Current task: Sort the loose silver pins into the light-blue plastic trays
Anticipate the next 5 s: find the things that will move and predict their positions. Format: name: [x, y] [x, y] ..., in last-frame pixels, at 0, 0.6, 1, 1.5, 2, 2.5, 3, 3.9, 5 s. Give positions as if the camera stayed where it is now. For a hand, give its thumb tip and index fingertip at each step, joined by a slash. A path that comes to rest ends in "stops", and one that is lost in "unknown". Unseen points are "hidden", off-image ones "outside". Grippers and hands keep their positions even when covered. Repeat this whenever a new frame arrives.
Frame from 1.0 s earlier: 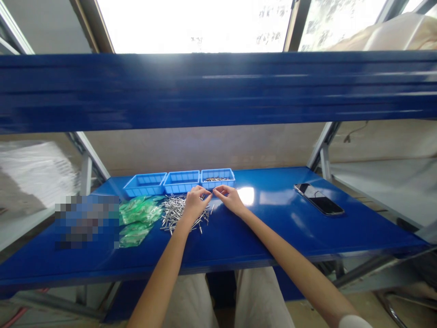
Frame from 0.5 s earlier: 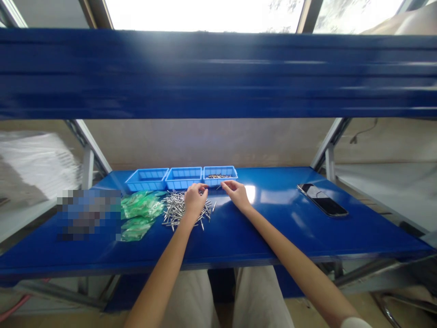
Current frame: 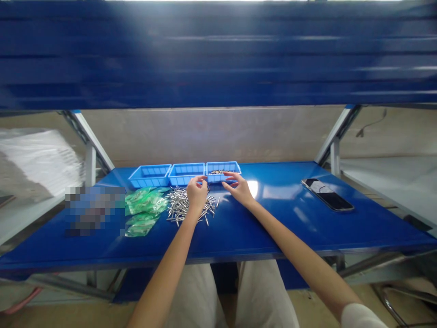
silver pin: hidden hidden hidden hidden [214, 192] [217, 181] [225, 179] hidden hidden
left hand: [204, 181]/[207, 178] [202, 180]/[205, 178] [202, 180]/[205, 178] [202, 180]/[205, 178] [206, 180]/[208, 177] [217, 183]/[215, 180] [213, 191]/[211, 185] [208, 196]/[209, 197] [216, 191]/[215, 192]
right hand: [223, 183]/[222, 174] [215, 201]/[212, 201] [215, 199]/[213, 196] [214, 201]/[213, 200] [216, 194]/[215, 194] [219, 182]/[217, 181] [225, 177]/[224, 178] [214, 195]/[214, 194] [218, 184]/[218, 185]

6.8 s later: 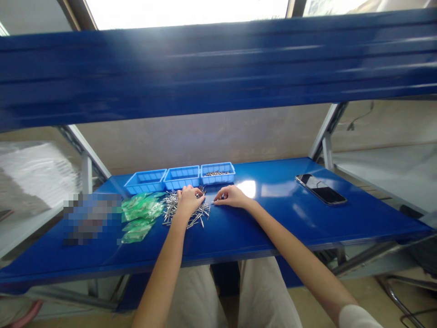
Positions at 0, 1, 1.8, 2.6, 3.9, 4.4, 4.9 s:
silver pin: [213, 202] [211, 197] [211, 187] hidden hidden hidden hidden
left hand: [204, 196]/[203, 197] [203, 188]/[202, 192] [209, 185]/[208, 188] [204, 196]/[200, 198] [208, 183]/[207, 182] [198, 182]/[197, 179] [198, 184]/[199, 181]
right hand: [216, 204]/[215, 202] [213, 197]/[212, 197] [213, 188]/[213, 189] [222, 177]/[220, 171] [218, 183]/[218, 186] [218, 184]/[215, 180] [215, 193]/[212, 188]

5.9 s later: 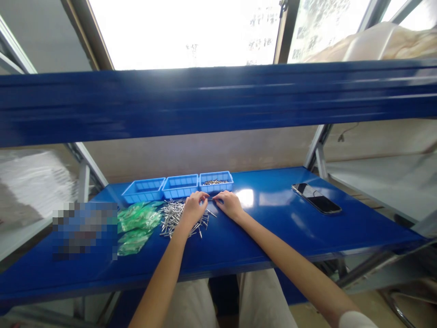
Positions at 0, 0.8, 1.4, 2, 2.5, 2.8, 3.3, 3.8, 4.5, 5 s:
silver pin: [211, 198] [210, 198] [217, 187] hidden hidden hidden hidden hidden hidden hidden
silver pin: hidden hidden hidden hidden hidden [205, 194] [206, 197] [211, 194] [219, 190] hidden
left hand: [206, 200]/[209, 198] [210, 200]/[209, 199] [200, 192]/[198, 190] [205, 203]/[207, 201] [202, 202]/[206, 201] [204, 194]/[204, 192] [205, 193]/[204, 191] [214, 198]/[211, 196] [201, 196]/[201, 195] [204, 204]/[202, 205]
right hand: [216, 201]/[213, 201] [213, 199]/[209, 196] [219, 189]/[216, 187] [217, 198]/[212, 196] [217, 199]/[212, 197] [215, 199]/[212, 198] [211, 201]/[210, 200] [213, 193]/[211, 192] [219, 190]/[217, 190] [220, 191]/[220, 192]

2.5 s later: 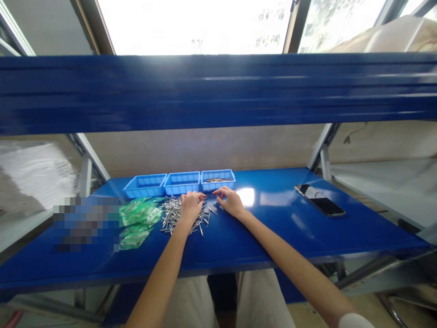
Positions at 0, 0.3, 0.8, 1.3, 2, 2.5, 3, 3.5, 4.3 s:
silver pin: hidden [206, 192] [208, 195] [213, 192] [220, 188] hidden hidden hidden hidden
silver pin: hidden hidden hidden hidden hidden hidden [211, 191] [214, 194] [222, 187]
left hand: [203, 200]/[207, 198] [205, 192]/[205, 190] [207, 190]/[205, 189] [215, 196]/[212, 194] [202, 193]/[202, 193] [205, 201]/[203, 203] [208, 195]/[208, 196] [215, 198]/[216, 200] [207, 199]/[208, 197]
right hand: [218, 197]/[213, 195] [216, 197]/[213, 196] [212, 199]/[211, 198] [214, 191]/[213, 190] [220, 188]/[219, 188] [222, 189]/[222, 191] [216, 189]/[214, 186] [214, 193]/[213, 194] [221, 185]/[221, 186]

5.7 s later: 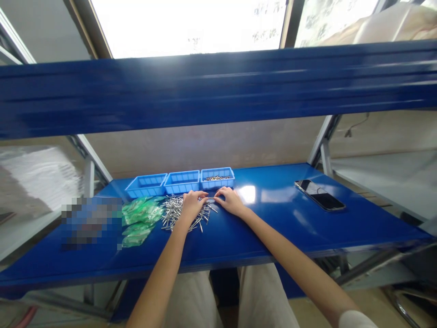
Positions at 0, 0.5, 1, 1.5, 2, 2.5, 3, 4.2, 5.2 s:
silver pin: [211, 197] [211, 192] [212, 192] [219, 185] hidden hidden hidden hidden hidden
silver pin: hidden hidden hidden hidden hidden hidden [209, 198] [212, 189] [217, 187]
left hand: [207, 197]/[209, 195] [210, 193]/[211, 193] [210, 195]/[211, 195] [203, 191]/[204, 193] [192, 182]/[195, 182] [205, 191]/[206, 192] [204, 189]/[203, 192] [209, 192]/[209, 194] [198, 189]/[199, 187]
right hand: [215, 198]/[215, 199] [212, 193]/[212, 194] [214, 191]/[214, 193] [219, 186]/[218, 187] [216, 190]/[216, 177] [210, 206]/[205, 205] [214, 201]/[210, 199] [214, 190]/[214, 190] [217, 188]/[216, 187]

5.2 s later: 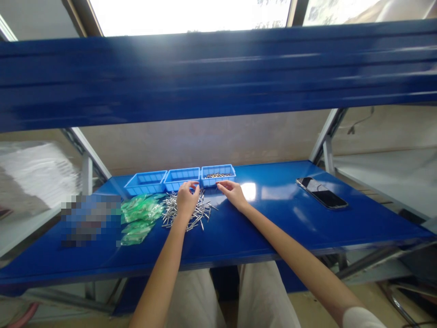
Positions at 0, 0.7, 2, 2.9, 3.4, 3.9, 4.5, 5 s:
silver pin: hidden hidden [210, 190] [222, 177] hidden hidden hidden hidden
left hand: [198, 186]/[199, 184] [203, 193]/[202, 188] [208, 191]/[207, 192] [204, 191]/[203, 185] [206, 194]/[208, 195] [199, 191]/[200, 189] [206, 197]/[205, 198] [208, 198]/[206, 199]
right hand: [218, 185]/[216, 185] [220, 184]/[217, 182] [213, 194]/[212, 188] [223, 178]/[220, 178] [222, 178]/[220, 173] [220, 187]/[216, 184] [218, 191]/[214, 187] [214, 198]/[213, 198]

